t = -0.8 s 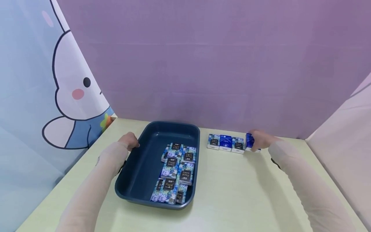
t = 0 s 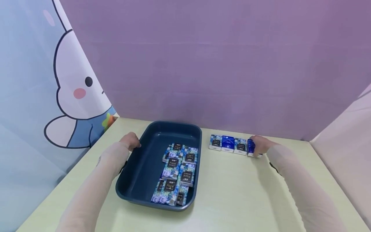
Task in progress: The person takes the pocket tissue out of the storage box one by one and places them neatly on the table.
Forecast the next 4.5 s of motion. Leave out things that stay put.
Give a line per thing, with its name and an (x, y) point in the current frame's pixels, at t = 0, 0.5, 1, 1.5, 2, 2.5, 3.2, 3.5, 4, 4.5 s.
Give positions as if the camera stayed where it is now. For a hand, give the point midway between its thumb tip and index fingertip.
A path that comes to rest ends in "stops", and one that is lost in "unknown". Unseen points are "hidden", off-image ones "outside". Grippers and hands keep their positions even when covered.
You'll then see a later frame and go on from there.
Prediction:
right hand: (251, 148) (250, 149) (250, 149) (250, 148) (250, 147) (244, 140) (219, 133) (205, 134) (187, 141) (176, 149)

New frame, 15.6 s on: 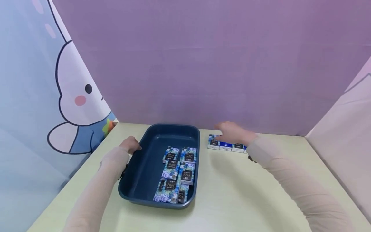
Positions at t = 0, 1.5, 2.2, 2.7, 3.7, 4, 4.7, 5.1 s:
floral tissue pack: (189, 156) (188, 155) (187, 156) (187, 155) (188, 152) (189, 147) (204, 142) (210, 145)
right hand: (212, 134) (185, 155) (183, 154) (182, 152) (182, 149) (183, 145) (198, 140) (205, 144)

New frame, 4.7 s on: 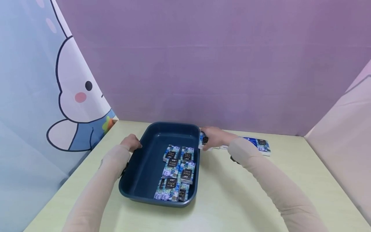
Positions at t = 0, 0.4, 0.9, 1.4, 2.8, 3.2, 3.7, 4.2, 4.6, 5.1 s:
floral tissue pack: (205, 140) (211, 144) (213, 153) (214, 158) (212, 154) stops
right hand: (199, 139) (206, 143) (208, 151) (208, 157) (207, 156) (207, 155) (208, 154) (208, 154) (207, 148) (195, 150)

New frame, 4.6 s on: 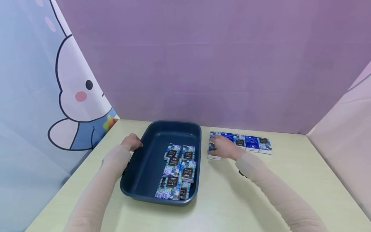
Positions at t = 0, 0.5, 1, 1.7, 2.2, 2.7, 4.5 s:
floral tissue pack: (188, 171) (188, 171) (188, 171) (189, 171) (188, 172) (189, 171) (200, 156)
right hand: (208, 147) (196, 149) (183, 165) (182, 171) (181, 170) (181, 169) (197, 155)

